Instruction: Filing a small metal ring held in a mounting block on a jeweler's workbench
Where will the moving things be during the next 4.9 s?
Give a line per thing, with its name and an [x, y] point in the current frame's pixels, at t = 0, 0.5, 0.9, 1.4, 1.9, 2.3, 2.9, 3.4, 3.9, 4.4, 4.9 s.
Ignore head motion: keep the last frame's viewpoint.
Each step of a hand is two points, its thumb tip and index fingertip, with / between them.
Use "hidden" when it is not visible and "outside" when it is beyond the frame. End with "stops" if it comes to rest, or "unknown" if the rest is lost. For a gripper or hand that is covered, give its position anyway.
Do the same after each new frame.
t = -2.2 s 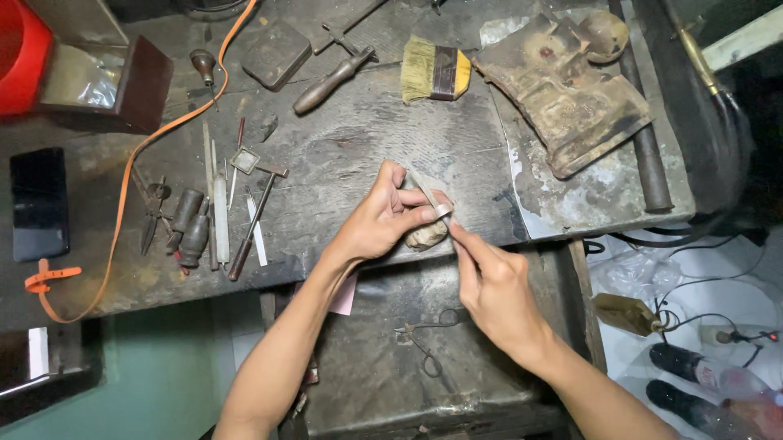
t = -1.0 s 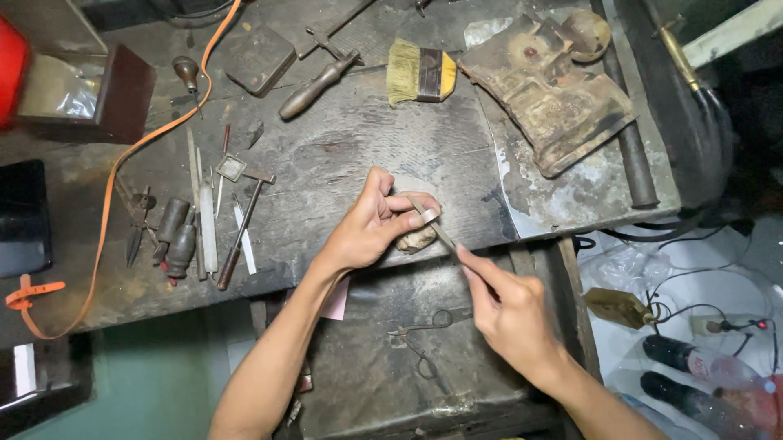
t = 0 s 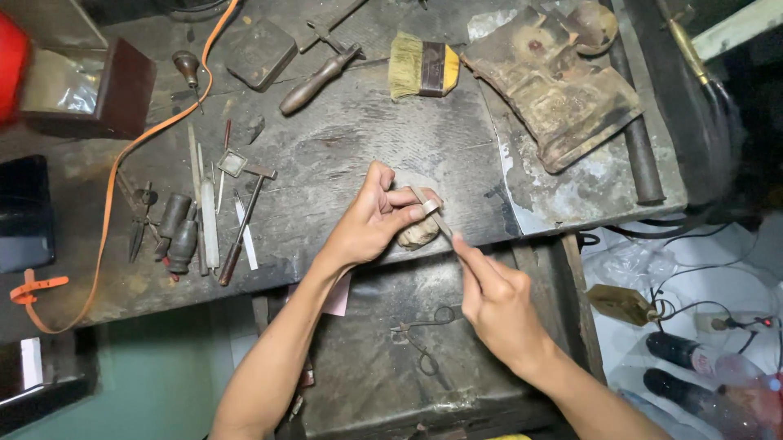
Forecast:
slim metal file with red handle: [442, 225] [436, 216] [444, 231] [441, 223] [421, 203] [440, 224] [429, 208] [438, 233] [444, 244] [451, 261] [450, 257]
right hand: [467, 265]/[457, 238] [461, 255]/[449, 235] [474, 275]/[458, 259] [468, 266]/[454, 253] [454, 259]/[438, 224] [470, 274]/[455, 239] [453, 267]/[439, 224] [458, 276]/[441, 256] [462, 280]/[447, 267] [472, 309]/[458, 289] [470, 305]/[458, 280]

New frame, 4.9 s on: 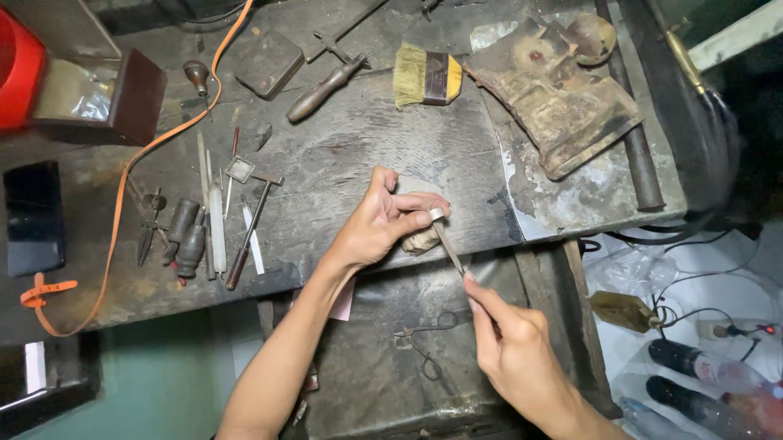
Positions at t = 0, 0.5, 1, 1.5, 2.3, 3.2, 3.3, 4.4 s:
slim metal file with red handle: [455, 260] [452, 249] [446, 239] [438, 219] [458, 260] [462, 267] [448, 238] [437, 212]
right hand: [475, 308]/[463, 283] [469, 296]/[458, 270] [462, 284]/[451, 255] [454, 263]/[445, 238] [476, 307]/[464, 282] [484, 316]/[471, 294] [463, 282]/[453, 256] [459, 257]/[444, 235]

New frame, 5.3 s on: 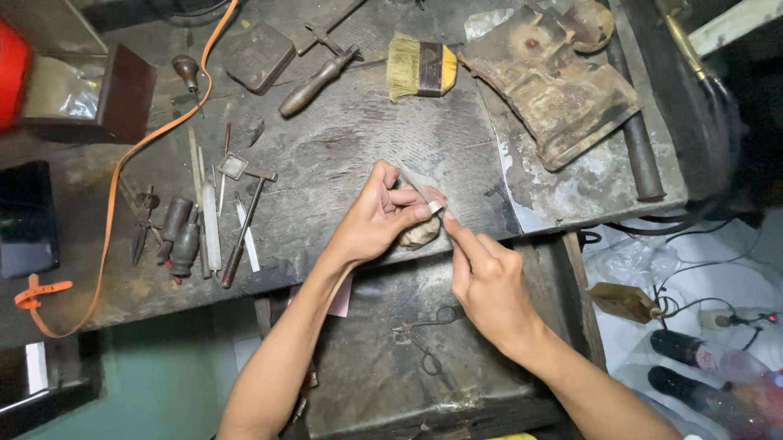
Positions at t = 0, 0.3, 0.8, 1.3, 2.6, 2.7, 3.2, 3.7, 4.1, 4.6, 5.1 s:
slim metal file with red handle: [432, 200] [459, 243] [456, 234] [452, 228] [457, 254] [448, 234] [438, 225] [440, 221] [434, 206] [437, 210] [435, 214]
left hand: [430, 210]/[402, 186] [427, 209]/[393, 195] [426, 209]/[393, 194] [427, 211]/[394, 195] [429, 212]/[393, 197] [425, 212]/[392, 196] [425, 211]/[394, 183] [426, 210]/[389, 195] [428, 212]/[391, 197] [427, 212]/[391, 198] [428, 215]/[399, 192]
right hand: [460, 240]/[444, 227] [481, 283]/[473, 255] [482, 270]/[473, 248] [476, 265]/[467, 242] [478, 296]/[465, 282] [470, 276]/[460, 250] [461, 258]/[444, 245] [460, 259]/[448, 238] [456, 247]/[447, 224] [460, 254]/[448, 231] [458, 251]/[441, 235]

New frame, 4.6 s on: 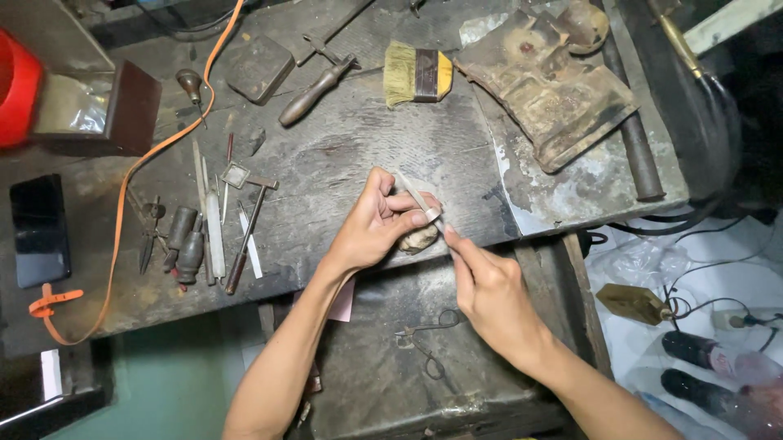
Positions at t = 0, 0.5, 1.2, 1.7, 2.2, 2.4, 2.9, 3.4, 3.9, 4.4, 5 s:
slim metal file with red handle: [433, 214] [431, 218] [457, 253] [432, 222] [432, 215] [462, 266] [468, 252] [441, 240] [451, 256] [458, 266] [444, 237]
left hand: [424, 216]/[388, 203] [424, 219]/[396, 196] [425, 216]/[386, 202] [423, 216]/[396, 189] [423, 215]/[390, 200] stops
right hand: [457, 257]/[444, 234] [454, 254]/[438, 239] [485, 291]/[473, 272] [454, 247]/[437, 238] [456, 260]/[445, 234] [484, 305]/[469, 289] [496, 283]/[488, 257] [463, 278]/[448, 258] [471, 296]/[457, 271] [482, 307]/[468, 287] [472, 286]/[459, 251]

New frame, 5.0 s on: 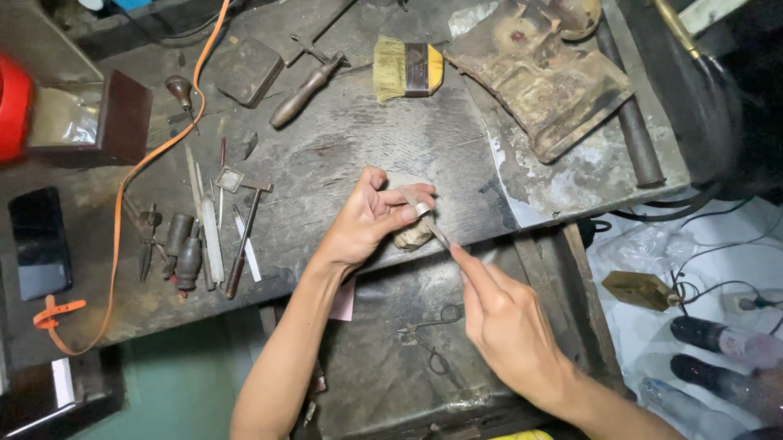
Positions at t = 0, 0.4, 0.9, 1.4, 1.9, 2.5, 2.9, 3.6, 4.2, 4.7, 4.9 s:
slim metal file with red handle: [438, 233] [427, 221] [448, 259] [450, 252] [444, 239] [422, 209] [423, 207] [447, 250] [432, 218] [427, 214] [454, 263]
right hand: [468, 282]/[454, 247] [450, 268]/[437, 232] [468, 294]/[453, 275] [474, 294]/[459, 273] [466, 287]/[456, 251] [444, 253]/[431, 220] [448, 259]/[437, 220] [466, 287]/[450, 274] [459, 258]/[444, 233] [455, 255]/[441, 240] [475, 297]/[462, 285]

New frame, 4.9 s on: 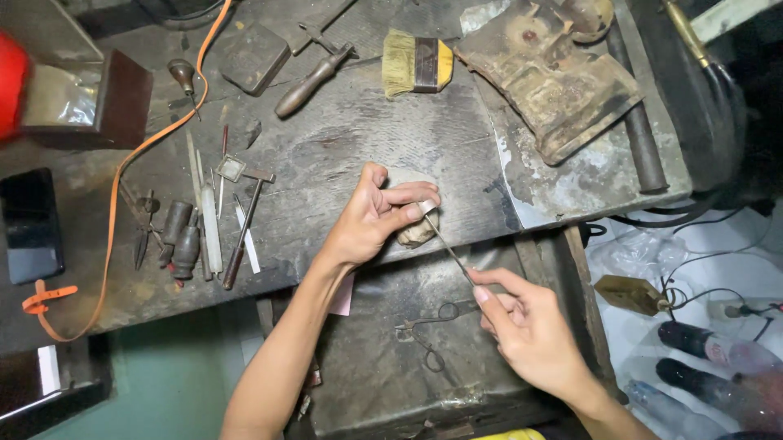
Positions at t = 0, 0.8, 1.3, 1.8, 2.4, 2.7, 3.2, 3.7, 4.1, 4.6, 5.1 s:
slim metal file with red handle: [458, 262] [440, 233] [447, 243] [439, 221] [437, 223] [457, 239] [447, 236] [441, 229] [457, 248] [451, 235] [446, 226]
left hand: [417, 210]/[380, 194] [417, 210]/[381, 197] [418, 212]/[387, 187] [416, 206]/[387, 184] [422, 211]/[392, 180] [424, 208]/[388, 188] [419, 211]/[389, 193] [424, 216]/[394, 193] [428, 218]/[397, 190] [426, 214]/[391, 195] [426, 213]/[390, 196]
right hand: [478, 296]/[465, 284] [458, 267]/[443, 248] [471, 279]/[453, 262] [466, 247]/[447, 235] [467, 251]/[449, 238] [486, 275]/[472, 254] [471, 268]/[460, 252] [463, 262]/[454, 244] [482, 285]/[468, 273] [471, 269]/[464, 251] [465, 258]/[458, 244]

